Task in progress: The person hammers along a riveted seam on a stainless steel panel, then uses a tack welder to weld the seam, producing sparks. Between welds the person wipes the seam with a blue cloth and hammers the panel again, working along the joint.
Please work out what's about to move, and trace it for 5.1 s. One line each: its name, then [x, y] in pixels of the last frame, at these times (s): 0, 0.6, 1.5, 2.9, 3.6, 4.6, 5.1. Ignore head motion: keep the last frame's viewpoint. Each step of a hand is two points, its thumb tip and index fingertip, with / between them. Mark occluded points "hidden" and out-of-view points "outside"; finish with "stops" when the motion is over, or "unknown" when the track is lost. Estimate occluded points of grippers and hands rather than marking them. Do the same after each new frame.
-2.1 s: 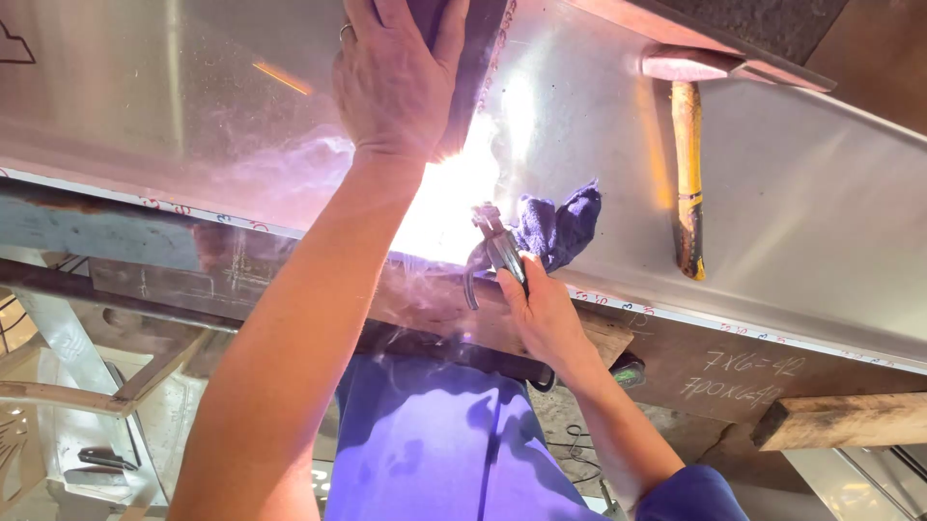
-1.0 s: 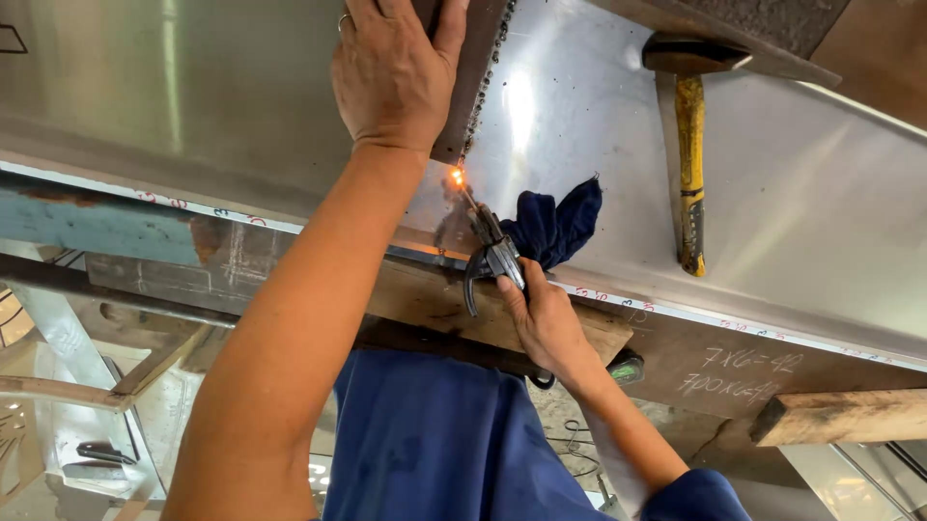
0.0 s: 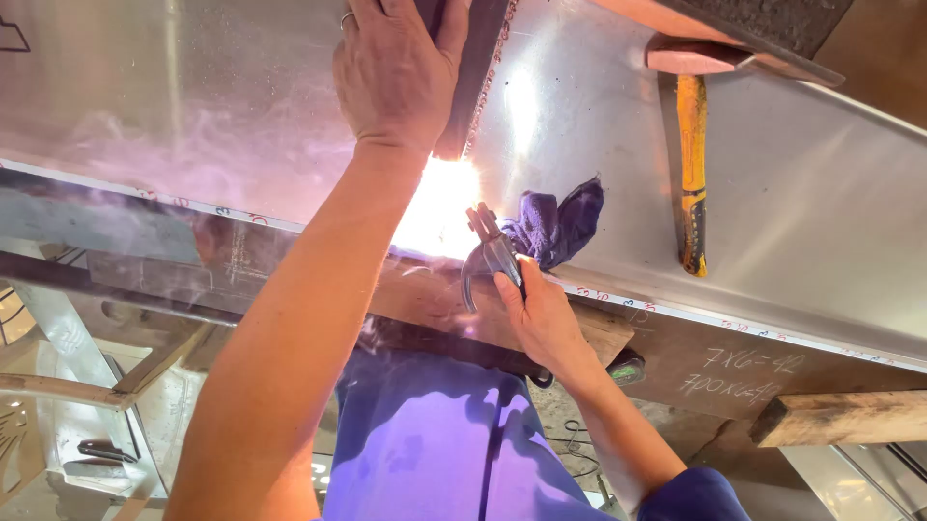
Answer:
black welding electrode holder: [501, 259] [499, 262] [502, 267] [498, 270] [496, 269] [495, 271] [553, 282]
left hand: outside outside outside outside outside outside/[412, 4] outside
right hand: [501, 279]/[512, 265] [499, 282]/[512, 262] [503, 287]/[514, 264] [502, 290]/[512, 262] [502, 289]/[512, 264] [502, 289]/[513, 263] [554, 311]/[564, 282]

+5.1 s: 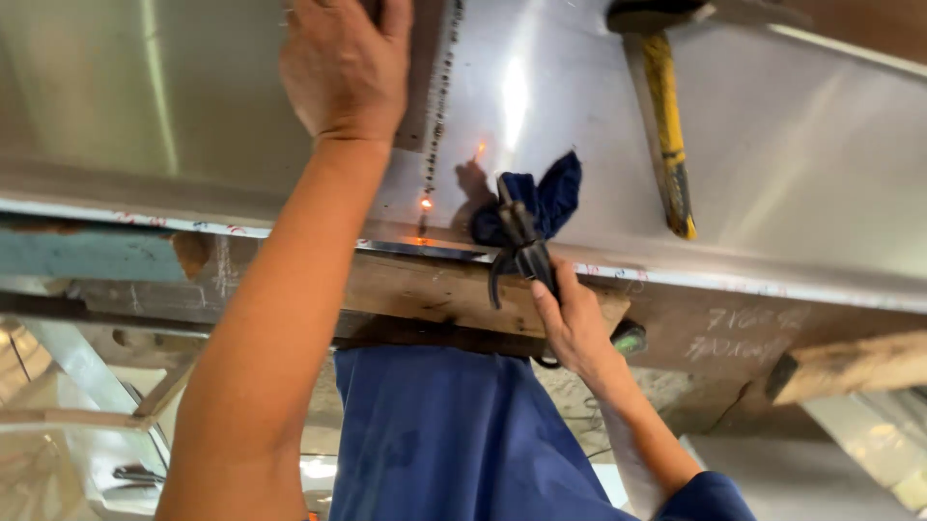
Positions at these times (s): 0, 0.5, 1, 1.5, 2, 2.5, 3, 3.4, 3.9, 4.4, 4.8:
black welding electrode holder: [530, 258] [741, 364] [776, 296] [744, 270] [732, 288] stops
dark blue cloth: [536, 203] [536, 203] [536, 203] [536, 203] [536, 203] [455, 38] [454, 79] [429, 124] [457, 76] [425, 182] [462, 52]
brown rectangular metal plate: [406, 61] outside outside outside [390, 15] [384, 11] [401, 8] [401, 10] [396, 10] [399, 1] [395, 12]
right hand: [535, 286]/[542, 256] [705, 359]/[737, 366] [740, 297]/[778, 296] [716, 281]/[747, 279] [563, 234]/[604, 198] [472, 9]/outside [471, 51]/[468, 19] [439, 138]/[455, 97] [460, 44]/[464, 9] [454, 191]/[444, 173] [472, 9]/outside

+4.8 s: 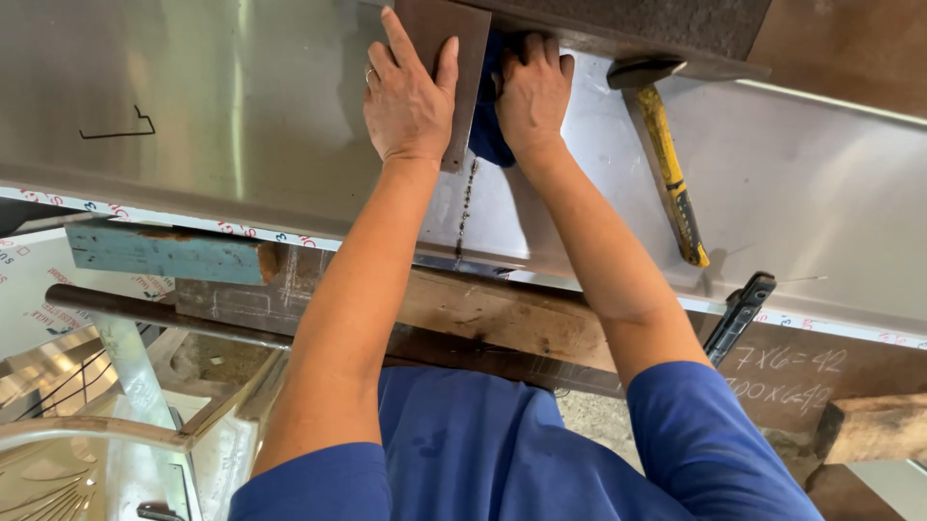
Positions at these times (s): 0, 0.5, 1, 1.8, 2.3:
dark blue cloth: [488, 113] [470, 189] [483, 104] [459, 217] [540, 236]
yellow-handled hammer: [665, 153] [665, 153] [665, 153] [665, 153] [659, 132]
left hand: [453, 42]/[385, 5] [460, 56]/outside [463, 53]/outside [463, 53]/[442, 10] [463, 50]/[440, 5]
right hand: [495, 79]/[503, 69] [481, 186]/[483, 160] [490, 107]/[497, 99] [484, 214]/[484, 203] [656, 165]/[682, 152]

